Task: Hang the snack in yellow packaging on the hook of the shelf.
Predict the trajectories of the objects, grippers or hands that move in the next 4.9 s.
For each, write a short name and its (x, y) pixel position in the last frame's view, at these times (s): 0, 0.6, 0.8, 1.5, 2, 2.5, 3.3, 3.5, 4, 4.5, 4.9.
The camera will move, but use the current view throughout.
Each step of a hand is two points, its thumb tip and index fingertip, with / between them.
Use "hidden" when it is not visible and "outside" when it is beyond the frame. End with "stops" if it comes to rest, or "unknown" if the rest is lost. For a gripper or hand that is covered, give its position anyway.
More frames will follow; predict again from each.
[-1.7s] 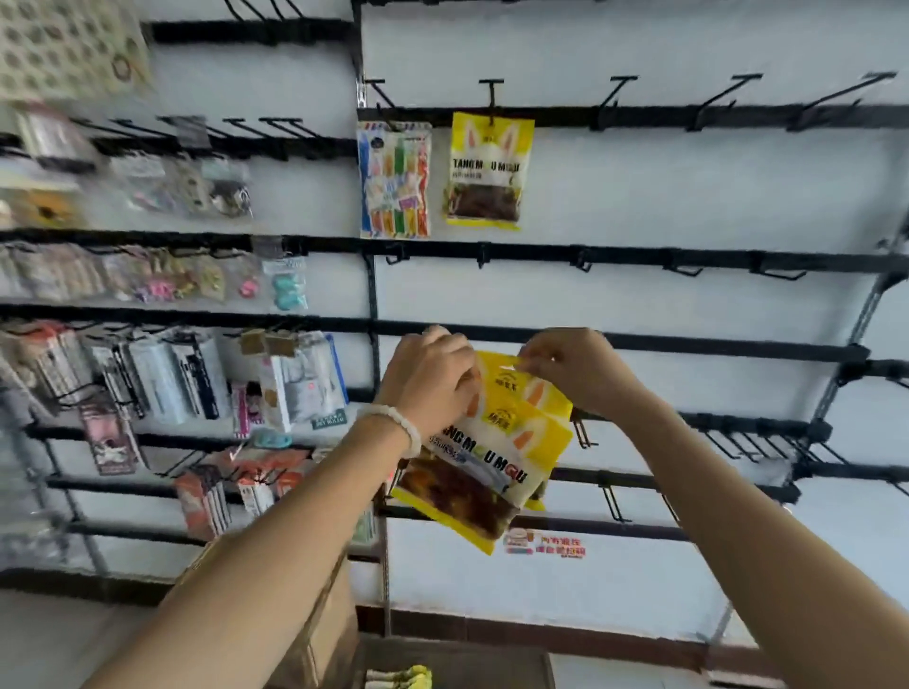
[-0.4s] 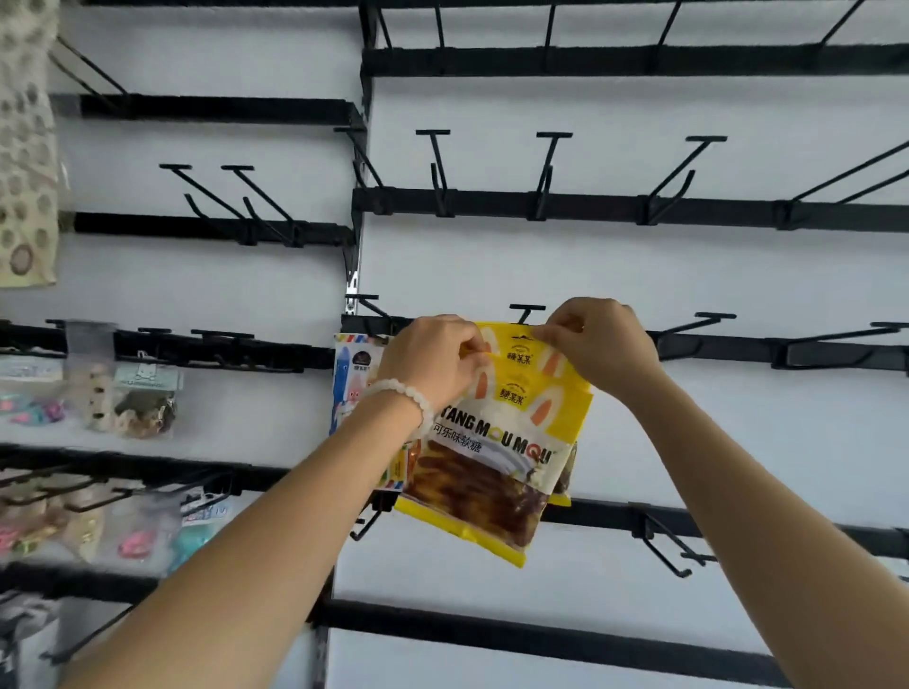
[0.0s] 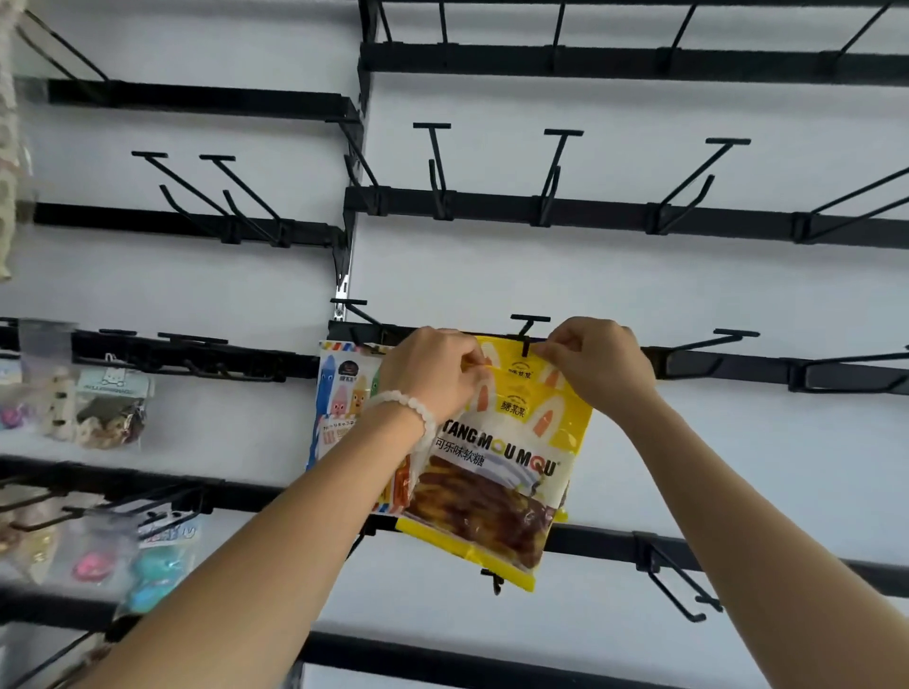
yellow cola gummy bag: (491, 479) (494, 455) (493, 447) (515, 431) (509, 434) (515, 440) stops
yellow cola gummy bag: (528, 419) (536, 440) (536, 440) hidden hidden hidden hidden hidden hidden hidden hidden
left hand: (489, 358)/(484, 360) (484, 365)/(473, 370) (481, 345)/(469, 351) (488, 328)/(478, 334) (487, 347)/(473, 341) (486, 441)/(469, 425) outside outside unknown
right hand: (533, 337)/(544, 349) (539, 386)/(547, 382) (548, 375)/(559, 393) (556, 335)/(560, 348) (551, 353)/(563, 361) (562, 449)/(569, 446) outside outside unknown

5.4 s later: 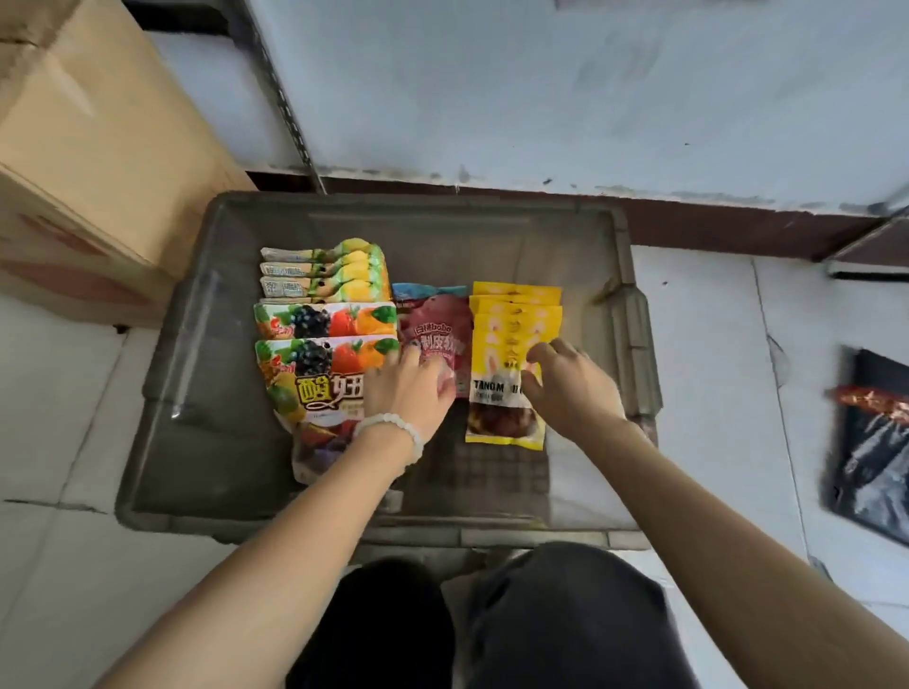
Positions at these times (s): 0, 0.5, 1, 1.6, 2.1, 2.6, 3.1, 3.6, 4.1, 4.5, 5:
yellow cola gummy bag: (506, 401) (506, 401) (506, 401) (497, 404) (495, 361) hidden hidden hidden hidden hidden hidden
left hand: (449, 376)/(435, 364) (481, 351)/(475, 334) (487, 374)/(477, 367) (479, 367)/(477, 367) (469, 343)/(467, 342) unknown
right hand: (528, 366)/(532, 356) (520, 343)/(524, 333) (511, 339)/(523, 332) (512, 346)/(518, 344) (505, 329)/(504, 326) unknown

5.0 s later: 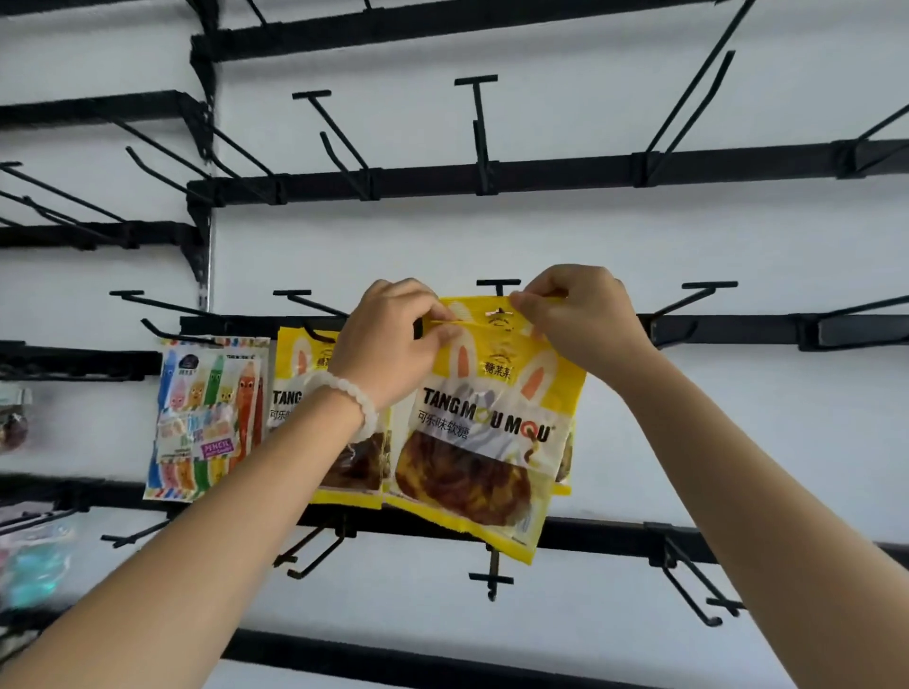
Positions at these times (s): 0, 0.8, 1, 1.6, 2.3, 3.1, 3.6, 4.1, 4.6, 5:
yellow cola gummy bag: (477, 440) (483, 451) (484, 450) (482, 462) (480, 436) (504, 414) stops
yellow cola gummy bag: (514, 386) (519, 402) (525, 408) (511, 409) (517, 434) hidden hidden hidden hidden hidden
left hand: (460, 317)/(450, 318) (466, 328)/(462, 332) (469, 334)/(463, 338) (471, 350)/(468, 350) (459, 331)/(450, 331) (455, 310)/(447, 314) (463, 335)/(452, 336) (443, 363)/(434, 353) (385, 568)/(376, 540) outside
right hand: (512, 285)/(519, 303) (505, 302)/(515, 320) (510, 306)/(522, 324) (518, 328)/(521, 339) (525, 348)/(538, 353) (515, 302)/(529, 317) (520, 329)/(533, 336) (526, 380)/(540, 368) (460, 568)/(478, 564) outside

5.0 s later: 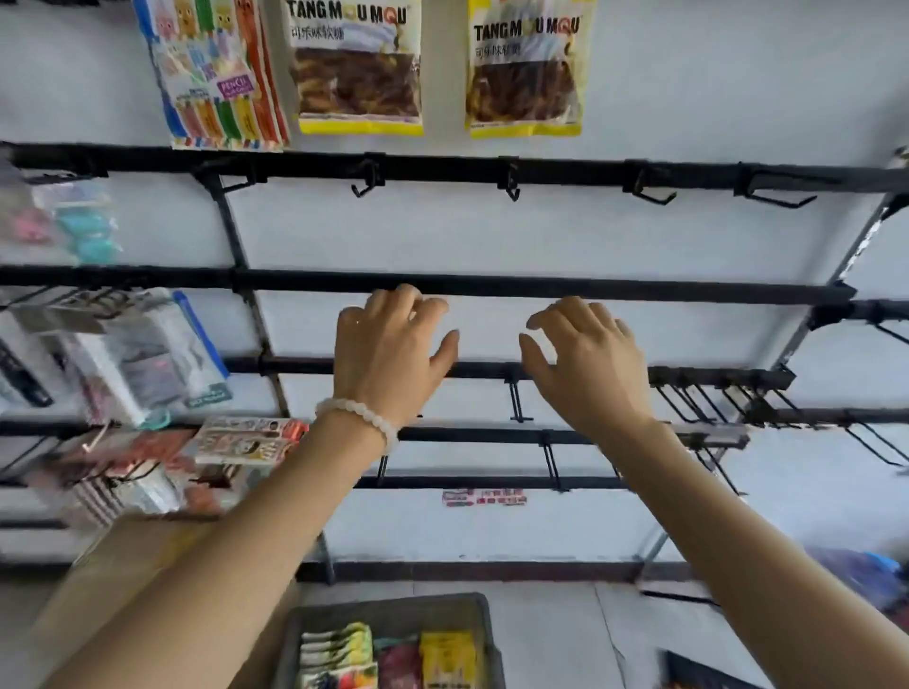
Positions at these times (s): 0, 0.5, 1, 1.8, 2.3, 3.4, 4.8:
yellow cola gummy bag: (449, 672) (449, 672) (449, 672) (449, 672) (449, 672) outside (415, 677)
yellow cola gummy bag: hidden hidden hidden (438, 662) (438, 662) (438, 669) (453, 681)
left hand: (450, 329)/(434, 315) (407, 597)/(390, 575) outside outside/(398, 681) (418, 678)/(414, 669) (420, 680)/(418, 676) (395, 626)/(389, 632)
right hand: (531, 334)/(536, 329) (509, 603)/(514, 577) outside outside/(449, 681) (446, 675)/(450, 661) (442, 657)/(451, 651) (423, 610)/(425, 618)

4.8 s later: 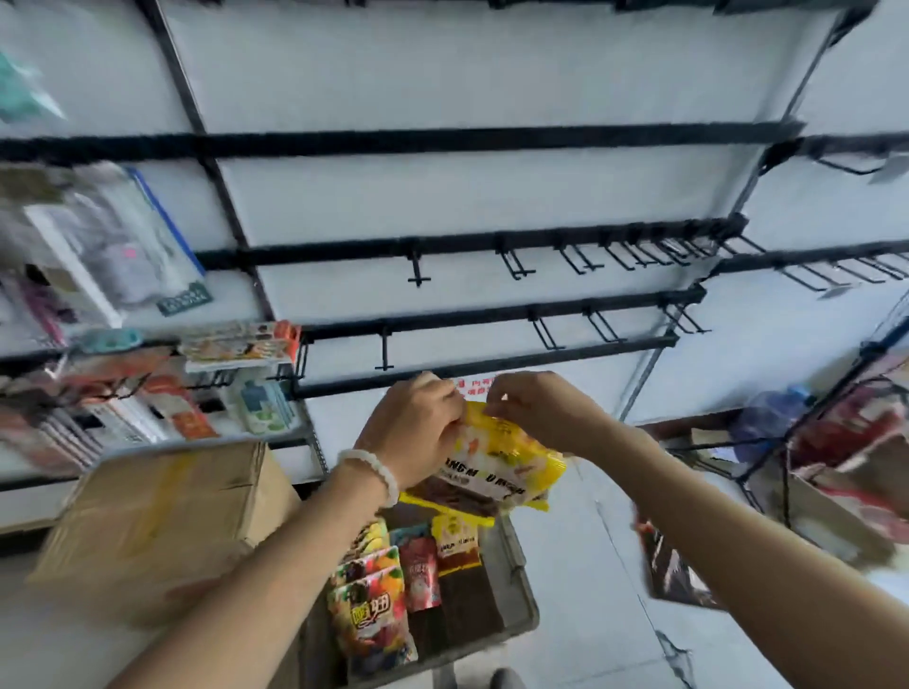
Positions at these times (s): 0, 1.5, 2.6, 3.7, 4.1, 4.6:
yellow cola gummy bag: (476, 476) outside outside outside outside outside
yellow cola gummy bag: (520, 455) outside outside outside hidden hidden
left hand: (460, 425)/(456, 429) outside outside outside outside outside
right hand: (486, 402)/(487, 411) outside outside outside outside outside

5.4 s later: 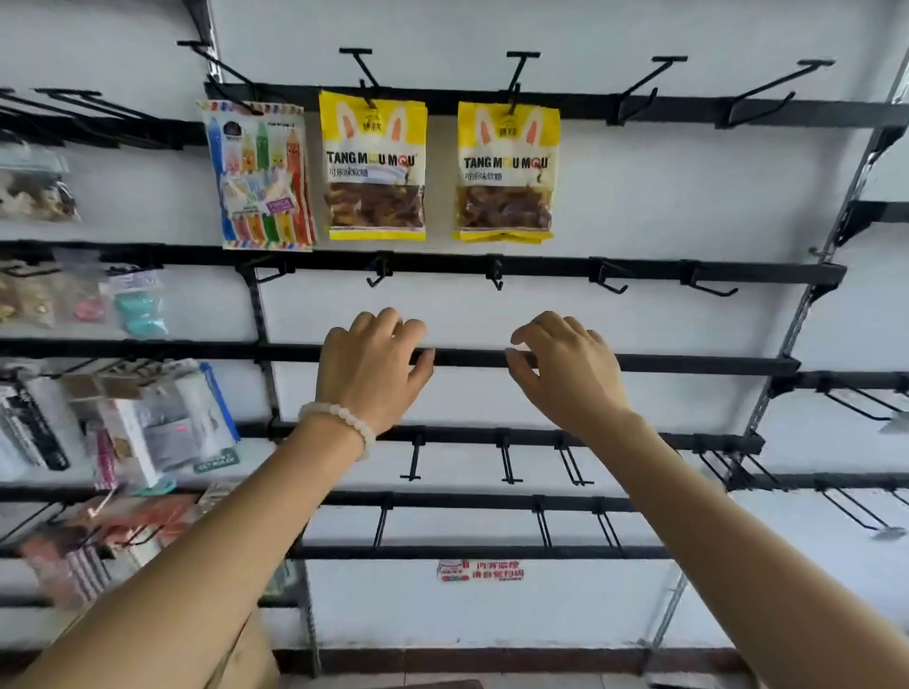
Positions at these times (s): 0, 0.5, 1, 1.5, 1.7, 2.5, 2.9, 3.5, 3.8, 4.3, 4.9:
yellow bag of red gummies: hidden outside outside outside outside outside outside outside outside outside (642, 476)
yellow gummy bag: hidden hidden hidden hidden outside outside outside outside outside (453, 668) (686, 415)
left hand: (427, 346)/(411, 339) (385, 667)/(366, 644) outside outside outside outside outside outside outside (406, 634)/(400, 635) (605, 372)/(593, 375)
right hand: (513, 350)/(517, 343) (505, 655)/(507, 631) outside outside outside outside outside outside outside (441, 621)/(440, 630) (653, 341)/(660, 349)

